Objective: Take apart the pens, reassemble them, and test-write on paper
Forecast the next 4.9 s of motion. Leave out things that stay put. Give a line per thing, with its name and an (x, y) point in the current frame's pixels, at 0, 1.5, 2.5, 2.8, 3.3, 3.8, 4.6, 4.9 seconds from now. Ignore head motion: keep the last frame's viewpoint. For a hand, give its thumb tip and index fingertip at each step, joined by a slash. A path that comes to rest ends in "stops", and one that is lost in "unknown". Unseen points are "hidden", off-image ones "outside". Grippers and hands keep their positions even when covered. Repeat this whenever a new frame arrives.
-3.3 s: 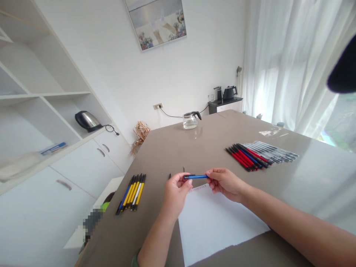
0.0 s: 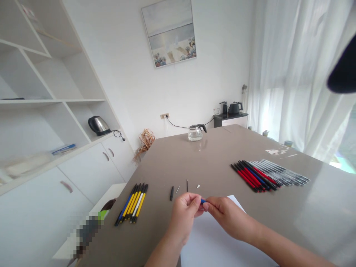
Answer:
blue pen barrel: (202, 201) (192, 195) (190, 191) (192, 185) (197, 177) stops
left hand: (201, 196)/(203, 199) (194, 196)/(201, 197) (190, 186)/(194, 190) (194, 181)/(197, 186) (200, 178)/(204, 180) (203, 179)/(205, 182) (202, 179)/(203, 182) (204, 180)/(206, 186)
right hand: (206, 204)/(211, 217) (201, 207)/(202, 223) (196, 205)/(191, 209) (199, 194)/(197, 205) (203, 186)/(200, 196) (204, 186)/(199, 196) (204, 183)/(198, 193) (204, 184)/(201, 198)

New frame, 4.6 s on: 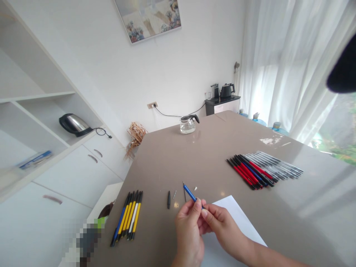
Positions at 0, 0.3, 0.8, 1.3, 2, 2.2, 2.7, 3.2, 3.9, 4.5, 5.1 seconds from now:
blue pen barrel: (193, 197) (194, 197) (196, 201) (194, 201) (190, 199) (185, 197) (184, 198) (188, 199) (191, 198) (201, 202) (195, 197)
black pen cap with clip: hidden hidden hidden hidden (202, 212) (205, 202) (206, 183) (204, 187) stops
left hand: (200, 202)/(202, 202) (203, 203)/(206, 206) (201, 204)/(206, 210) (200, 204)/(203, 208) (195, 201)/(199, 206) (189, 198)/(191, 200) (187, 199)/(191, 200) (189, 200)/(194, 201) (197, 202)/(202, 203) (199, 205)/(197, 198) (190, 201)/(189, 198)
right hand: (203, 211)/(197, 220) (203, 209)/(200, 224) (202, 219)/(204, 233) (202, 218)/(203, 230) (202, 216)/(202, 235) (207, 208)/(208, 219) (209, 186)/(212, 190) (207, 181)/(214, 193) (204, 206)/(206, 214) (211, 197)/(210, 200) (219, 187)/(212, 186)

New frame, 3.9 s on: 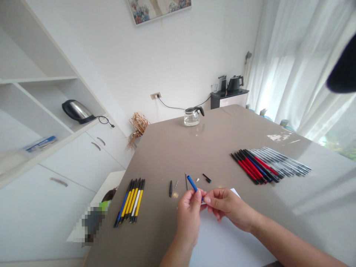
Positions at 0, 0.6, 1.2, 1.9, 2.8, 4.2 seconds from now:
blue pen barrel: (195, 188) (205, 192) (199, 187) (198, 185) (226, 169) (226, 170)
left hand: (201, 192)/(205, 193) (203, 195)/(200, 189) (193, 190)/(192, 187) (191, 190)/(190, 189) (224, 215)/(224, 200) (247, 254)/(256, 248)
right hand: (208, 196)/(208, 204) (215, 188)/(213, 191) (224, 179)/(216, 178) (218, 173)/(220, 177) (233, 174)/(232, 177) (262, 152)/(258, 161)

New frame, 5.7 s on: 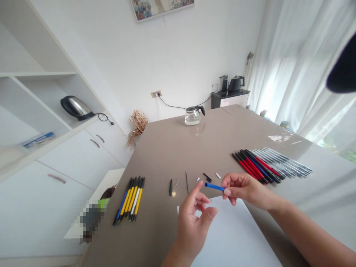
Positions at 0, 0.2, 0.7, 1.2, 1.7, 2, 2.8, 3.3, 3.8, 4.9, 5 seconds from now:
blue pen barrel: (217, 188) (213, 210) (217, 217) (209, 206) (207, 204) (208, 205) (203, 200) (200, 203) (207, 218) (209, 198) (211, 200)
white pen plunger: (218, 176) (218, 176) (218, 176) (217, 175) (222, 178) (216, 200) hidden hidden hidden hidden hidden
left hand: (211, 208)/(201, 184) (215, 216)/(218, 205) (221, 222)/(224, 211) (212, 208)/(216, 201) (212, 205)/(214, 198) (213, 205)/(216, 203) (212, 201)/(212, 198) (196, 190)/(194, 181) (209, 199)/(208, 189) (212, 202)/(215, 200) (213, 204)/(217, 200)
right hand: (227, 192)/(225, 190) (221, 206)/(218, 202) (218, 206)/(216, 208) (219, 176)/(219, 177) (226, 180)/(225, 181) (223, 199)/(218, 203) (223, 193)/(214, 187) (221, 191)/(213, 190) (213, 193)/(210, 202) (225, 184)/(224, 180) (224, 187)/(221, 181)

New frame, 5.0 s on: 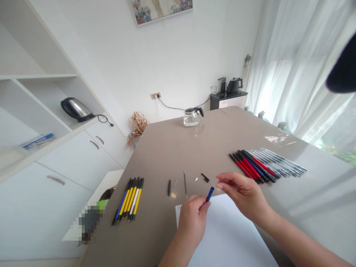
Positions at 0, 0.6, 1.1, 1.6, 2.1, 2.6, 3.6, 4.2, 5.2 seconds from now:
blue pen barrel: (207, 198) (209, 202) (205, 194) (198, 189) (193, 187) (192, 187) (198, 188) (205, 197) (193, 183)
black pen cap with clip: (205, 177) (205, 177) (205, 177) (205, 177) (206, 178) (208, 179) (216, 175) (214, 188) hidden
left hand: (209, 202)/(214, 199) (209, 205)/(216, 203) (207, 199)/(211, 197) (201, 193)/(203, 191) (197, 191)/(198, 188) (197, 190)/(199, 188) (202, 194)/(204, 192) (204, 202)/(209, 204) (195, 188)/(199, 187)
right hand: (220, 186)/(218, 180) (218, 192)/(210, 185) (223, 178)/(218, 172) (220, 179)/(216, 176) (213, 181)/(206, 176) (213, 183)/(209, 183) (221, 176)/(215, 172) (218, 185)/(216, 184) (218, 178)/(212, 171)

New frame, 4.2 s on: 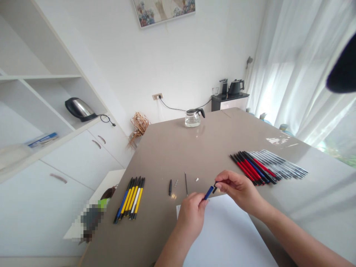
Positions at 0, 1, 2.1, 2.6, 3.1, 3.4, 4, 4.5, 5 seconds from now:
blue pen barrel: (206, 197) (194, 183) (192, 182) (186, 181) (183, 182) (186, 183) (188, 184) (189, 183) (198, 189)
black pen cap with clip: (215, 188) hidden hidden (205, 170) (195, 192) (197, 193) (196, 193) (194, 194) hidden
left hand: (205, 201)/(210, 204) (196, 188)/(200, 187) (194, 188)/(197, 185) (190, 185)/(190, 182) (187, 184)/(188, 185) (189, 185)/(190, 186) (193, 187)/(194, 187) (193, 187)/(192, 184) (200, 193)/(199, 190)
right hand: (219, 186)/(217, 184) (219, 178)/(213, 171) (198, 167)/(195, 172) (210, 172)/(207, 170) (200, 194)/(199, 194) (199, 194)/(200, 195) (199, 193)/(200, 197) (201, 181)/(200, 182) (208, 178)/(206, 179)

